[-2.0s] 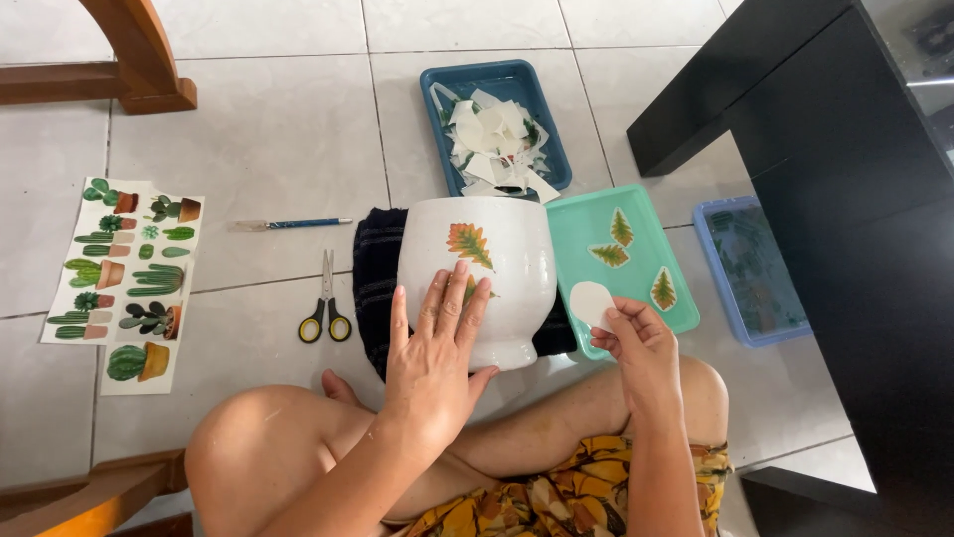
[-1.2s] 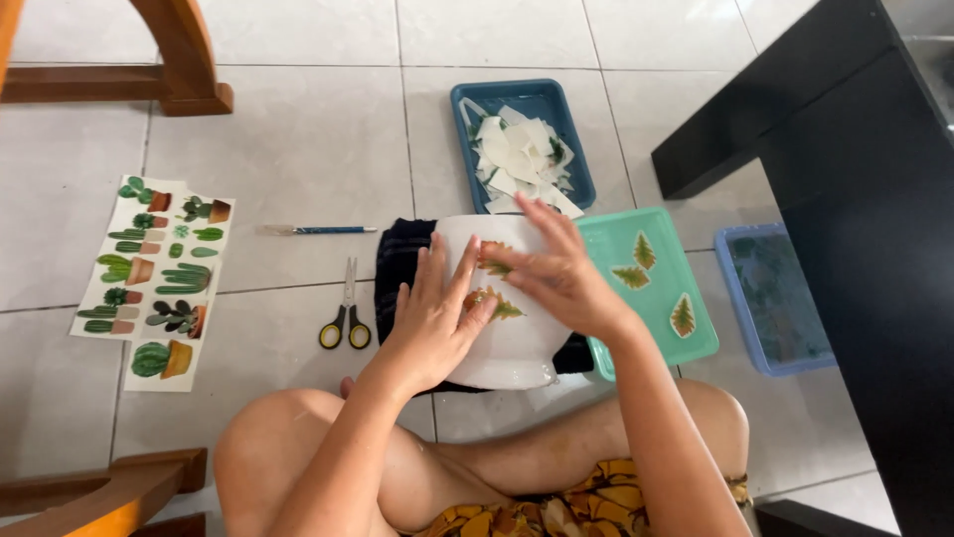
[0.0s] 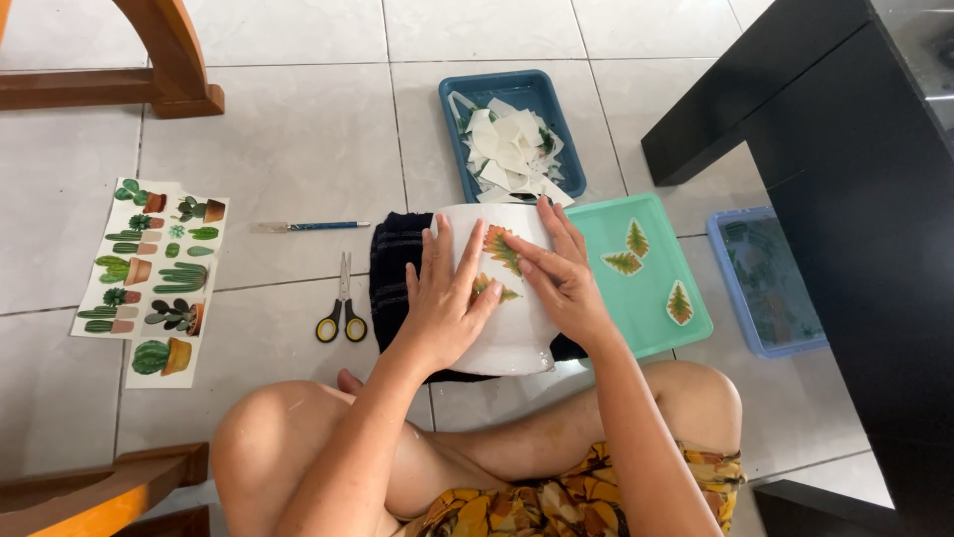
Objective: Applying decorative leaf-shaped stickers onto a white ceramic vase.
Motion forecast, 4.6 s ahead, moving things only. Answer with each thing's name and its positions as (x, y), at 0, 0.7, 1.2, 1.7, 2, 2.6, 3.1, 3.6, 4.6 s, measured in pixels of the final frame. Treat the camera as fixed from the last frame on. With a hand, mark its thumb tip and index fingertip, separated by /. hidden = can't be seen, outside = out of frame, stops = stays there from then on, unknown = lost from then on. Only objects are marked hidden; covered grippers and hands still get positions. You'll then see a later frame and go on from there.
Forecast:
left hand: (499, 286)/(482, 219) (471, 280)/(431, 227) (475, 285)/(433, 230) (522, 294)/(515, 234) (514, 290)/(514, 237) (512, 287)/(514, 238) (510, 287)/(515, 241) stops
right hand: (522, 263)/(508, 236) (500, 294)/(559, 254) (523, 279)/(564, 250) (616, 256)/(606, 245) (602, 274)/(602, 253) (600, 272)/(634, 262) (603, 273)/(610, 273) (601, 277)/(605, 273) (599, 279)/(609, 281)

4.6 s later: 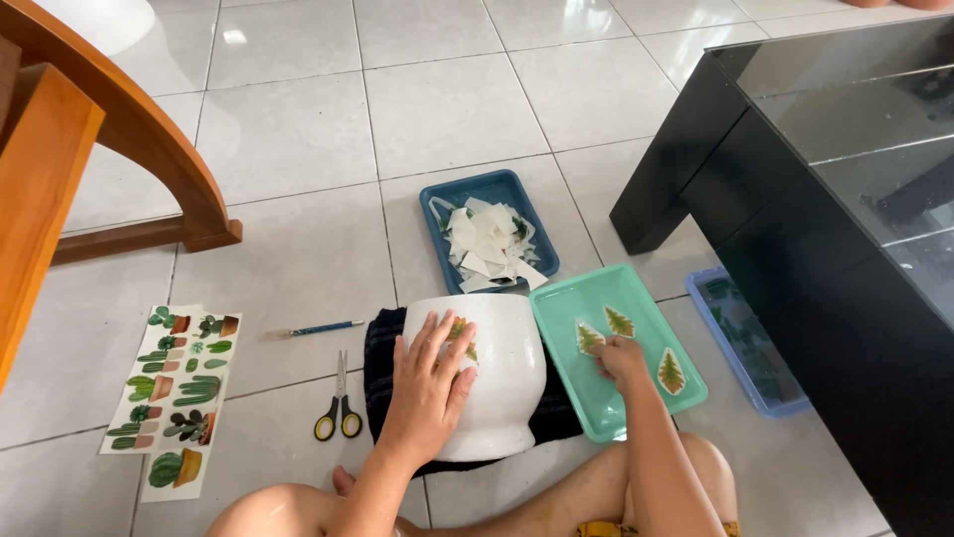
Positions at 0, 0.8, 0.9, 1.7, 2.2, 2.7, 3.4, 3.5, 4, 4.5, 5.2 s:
orange-green leaf sticker: (590, 340) (599, 332) (600, 331) (609, 310) (584, 317) (519, 347) (522, 342) (523, 341) (539, 345) (522, 340) (539, 337)
left hand: (470, 370)/(474, 327) (468, 370)/(474, 328) (468, 370)/(473, 328) (469, 370)/(475, 328) (467, 371)/(461, 320) (437, 364)/(439, 315) (478, 386)/(498, 359) (483, 387)/(501, 362) (467, 381)/(476, 329) (473, 386)/(487, 346) (482, 389)/(479, 332)
right hand: (592, 350)/(601, 351) (602, 341)/(606, 339) (608, 335)/(607, 339) (624, 313)/(628, 312) (594, 318)/(601, 313) (524, 349)/(535, 343) (520, 346)/(533, 339) (521, 346)/(533, 339) (539, 344)/(545, 338) (522, 346)/(532, 338) (544, 339)/(553, 330)

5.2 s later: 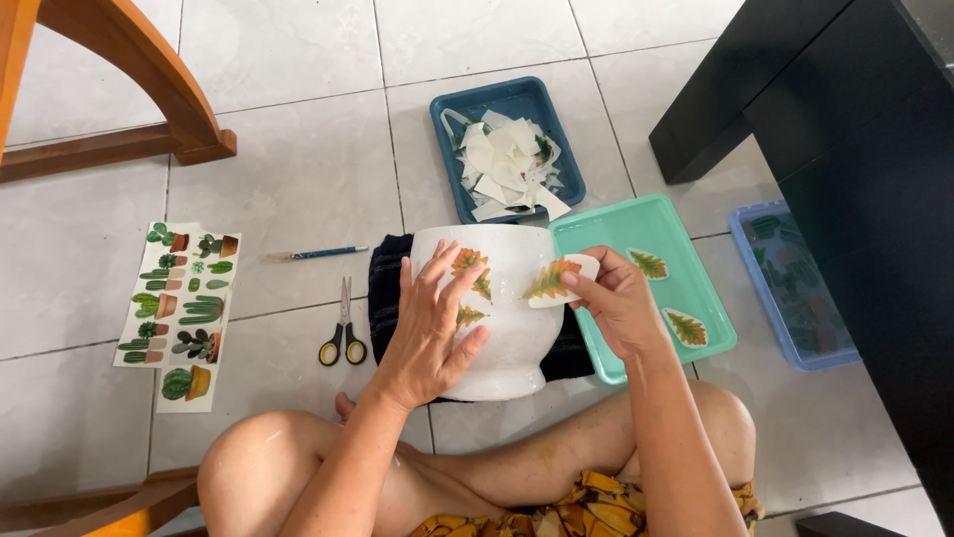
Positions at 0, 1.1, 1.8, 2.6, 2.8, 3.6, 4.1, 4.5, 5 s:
orange-green leaf sticker: (555, 279) (532, 285) (533, 286) (534, 287) (532, 286) (524, 289) stops
white sticker backing paper: hidden (557, 281) (567, 276) (555, 268) (555, 266) (618, 248) hidden hidden hidden
left hand: (487, 331)/(486, 268) (499, 339)/(509, 304) (503, 339)/(509, 306) (504, 343)/(505, 305) (504, 343)/(505, 308) (446, 281)/(447, 250) (449, 281)/(452, 252) (448, 283)/(452, 253) (426, 271)/(422, 242)
right hand: (561, 277)/(572, 268) (569, 263)/(565, 269) (545, 283)/(564, 267) (540, 284)/(550, 258) (541, 277)/(551, 254) (637, 244)/(642, 242) (537, 175)/(566, 166) (546, 279)/(564, 238) (575, 283)/(583, 249)

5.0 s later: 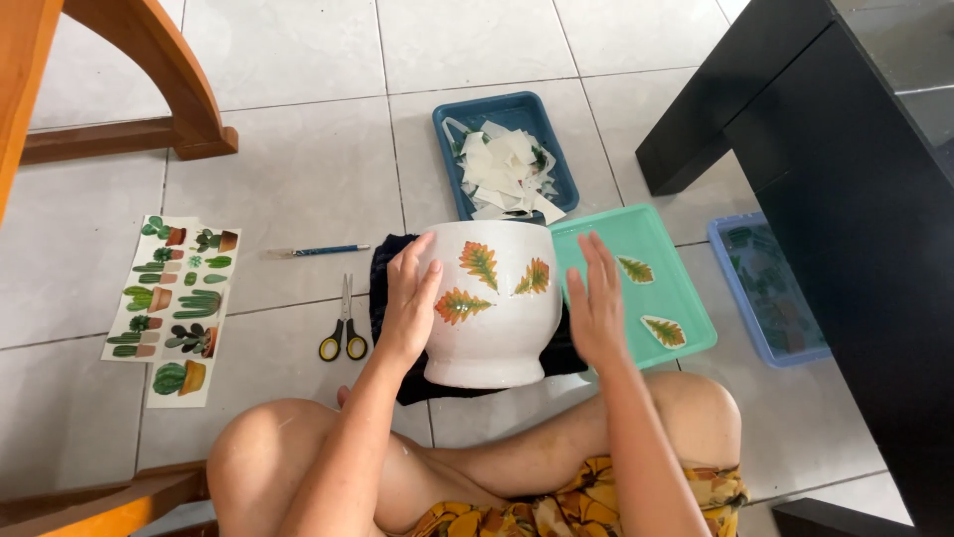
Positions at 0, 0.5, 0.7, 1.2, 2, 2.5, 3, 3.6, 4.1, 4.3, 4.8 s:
left hand: (438, 258)/(431, 233) (434, 261)/(419, 236) (437, 264)/(424, 237) (448, 264)/(420, 239) (461, 294)/(418, 245) (460, 293)/(416, 244) (460, 294)/(415, 245) (463, 293)/(414, 245) (467, 300)/(416, 246) (469, 300)/(416, 245) (457, 280)/(416, 245)
right hand: (574, 276)/(580, 246) (578, 276)/(590, 248) (481, 342)/(472, 297) (522, 322)/(534, 265) (506, 337)/(518, 280) (520, 324)/(531, 271) (512, 323)/(526, 269) (535, 316)/(547, 263) (528, 317)/(532, 267) (526, 318)/(531, 268) (557, 304)/(549, 265)

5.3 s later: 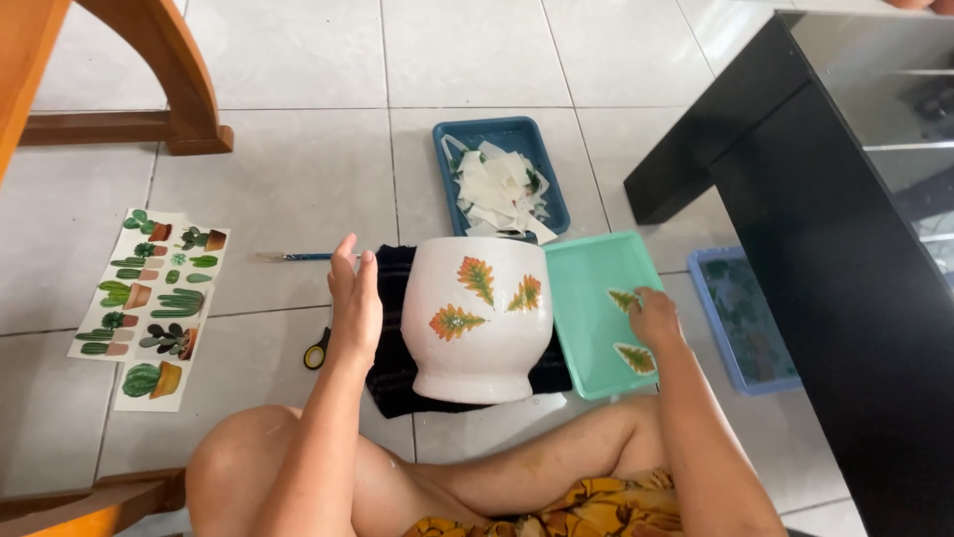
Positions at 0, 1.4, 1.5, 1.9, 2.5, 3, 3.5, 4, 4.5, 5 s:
orange-green leaf sticker: (625, 300) (612, 289) (612, 284) (612, 280) (538, 349) (517, 353) (519, 355) (518, 356) stops
white sticker backing paper: hidden hidden hidden hidden hidden hidden hidden (530, 373) (552, 388) (577, 232)
left hand: (363, 248)/(351, 237) (395, 254)/(407, 247) (397, 254)/(409, 246) (399, 254)/(409, 246) (442, 272)/(433, 252) (472, 300)/(445, 254) (509, 333)/(465, 254) (508, 337)/(465, 254) (514, 348)/(471, 254) (496, 324)/(455, 245)
right hand: (631, 303)/(636, 291) (616, 291)/(621, 289) (615, 288)/(622, 287) (615, 289)/(623, 282) (536, 355)/(544, 340) (515, 355)/(524, 349) (517, 357)/(524, 353) (534, 386)/(536, 366) (570, 390)/(567, 392) (591, 253)/(587, 247)

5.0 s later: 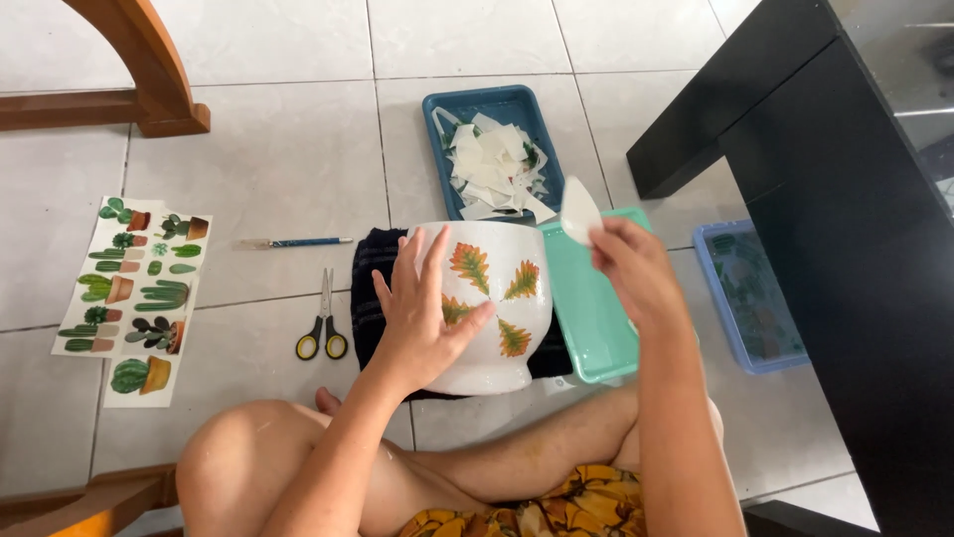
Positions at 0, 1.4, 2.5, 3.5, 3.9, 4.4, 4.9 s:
left hand: (494, 313)/(448, 230) (507, 327)/(442, 240) (513, 329)/(444, 239) (514, 332)/(443, 236) (405, 250)/(387, 234) (441, 312)/(398, 252) (445, 317)/(399, 252)
right hand: (594, 233)/(589, 227) (510, 343)/(554, 282) (526, 327)/(549, 280) (505, 344)/(549, 278) (549, 325)/(582, 277) (512, 335)/(557, 281) (515, 334)/(556, 282)

